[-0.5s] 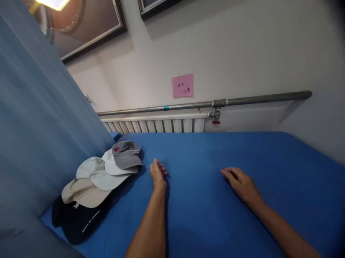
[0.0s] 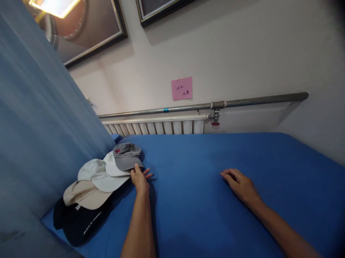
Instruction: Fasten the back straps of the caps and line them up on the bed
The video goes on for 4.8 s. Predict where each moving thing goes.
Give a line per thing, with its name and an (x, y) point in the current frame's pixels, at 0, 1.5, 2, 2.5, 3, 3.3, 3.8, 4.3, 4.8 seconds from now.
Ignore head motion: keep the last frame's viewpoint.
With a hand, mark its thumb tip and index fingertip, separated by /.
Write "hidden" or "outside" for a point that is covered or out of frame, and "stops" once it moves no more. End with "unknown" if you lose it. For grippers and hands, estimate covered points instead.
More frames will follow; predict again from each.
grey baseball cap: (128, 156) (208, 181) (208, 185) (216, 194) (223, 196) (222, 192) (223, 197) (218, 195) (218, 193)
left hand: (137, 163)/(138, 166) (177, 171)/(178, 167) (175, 174)/(164, 169) (186, 170)/(183, 162) (203, 203)/(203, 202) (202, 199)/(203, 193) (208, 202)/(207, 201) (209, 205)/(210, 204) (212, 204)/(213, 205)
right hand: (222, 172)/(222, 177) (250, 199)/(243, 195) (259, 183)/(259, 175) (253, 203)/(244, 198) (280, 226)/(264, 208) (266, 205)/(260, 204) (257, 205)/(252, 210) (230, 202)/(229, 200) (228, 204)/(227, 205)

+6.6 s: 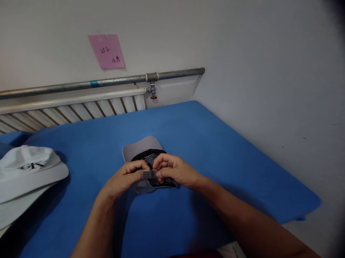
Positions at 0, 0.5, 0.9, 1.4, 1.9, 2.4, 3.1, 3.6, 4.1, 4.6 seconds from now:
left hand: (149, 170)/(148, 175) (153, 172)/(149, 177) (151, 171)/(146, 179) (150, 179)/(148, 177) (152, 179)/(150, 177) (155, 182)/(152, 178) (152, 173)/(150, 174) (149, 175)/(146, 171) (150, 175)/(147, 176) (141, 180)/(137, 180)
right hand: (156, 174)/(156, 168) (153, 177)/(150, 175) (162, 162)/(163, 161) (157, 171)/(159, 170) (156, 176)/(157, 175) (156, 176)/(158, 174) (153, 185)/(151, 174) (152, 179)/(151, 173) (152, 180)/(148, 174) (155, 182)/(152, 176)

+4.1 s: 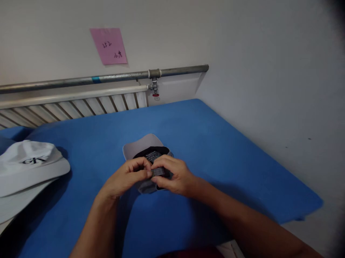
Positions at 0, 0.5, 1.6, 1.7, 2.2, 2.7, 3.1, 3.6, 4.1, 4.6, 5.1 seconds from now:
grey baseball cap: (148, 156) (147, 158) (148, 159) (147, 159) (148, 158) (148, 158) (148, 158) (148, 157) (147, 158) (148, 160) (152, 163)
left hand: (152, 172)/(149, 173) (142, 177)/(139, 176) (146, 166)/(153, 171) (145, 158)/(152, 173) (152, 170)/(147, 171) (153, 173)/(145, 175) (150, 176)/(142, 177) (153, 172)/(149, 177) (151, 182)/(152, 184) (151, 180)/(150, 184) (143, 187)/(150, 170)
right hand: (154, 177)/(150, 171) (157, 179)/(154, 173) (159, 174)/(156, 168) (158, 175)/(156, 169) (157, 173)/(155, 168) (157, 176)/(156, 170) (158, 177)/(156, 169) (155, 180)/(153, 172) (159, 179)/(153, 174) (160, 171)/(162, 177) (171, 162)/(173, 162)

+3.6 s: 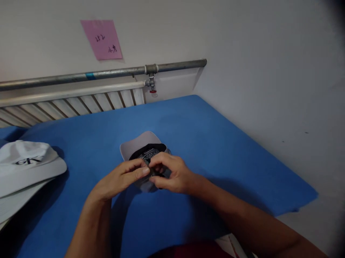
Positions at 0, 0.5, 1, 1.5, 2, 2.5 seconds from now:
grey baseball cap: (144, 155) (144, 156) (145, 158) (149, 161) (144, 173) (115, 163)
left hand: (150, 170)/(147, 175) (148, 180)/(149, 182) (148, 178)/(147, 182) (140, 185)/(147, 168) (116, 172)/(117, 161) (84, 140)/(97, 138)
right hand: (152, 178)/(150, 170) (156, 177)/(150, 172) (157, 169)/(159, 175) (168, 160)/(170, 159) (174, 138)/(169, 137) (154, 182)/(142, 169)

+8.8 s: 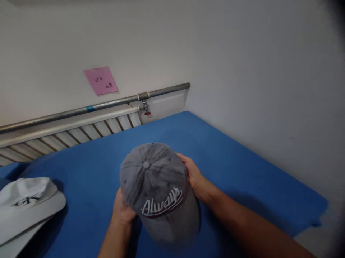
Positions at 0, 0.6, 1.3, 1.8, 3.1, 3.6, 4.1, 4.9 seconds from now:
grey baseball cap: (158, 193) (158, 191) (125, 175) (135, 172) (190, 115) stops
left hand: (133, 176)/(136, 174) (129, 173)/(131, 168) (103, 176)/(101, 170) (109, 176)/(106, 171) unknown
right hand: (169, 154)/(168, 157) (166, 157)/(163, 157) (152, 174)/(154, 178) (156, 170)/(162, 171) (201, 115)/(198, 116) unknown

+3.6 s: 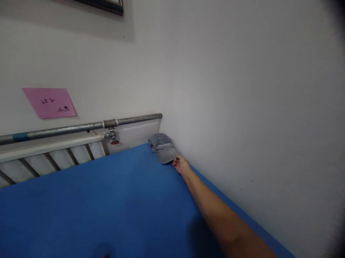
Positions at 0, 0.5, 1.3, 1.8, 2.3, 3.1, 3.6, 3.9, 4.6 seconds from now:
white baseball cap with CK logo: hidden hidden hidden outside (45, 194) outside outside (103, 257) outside

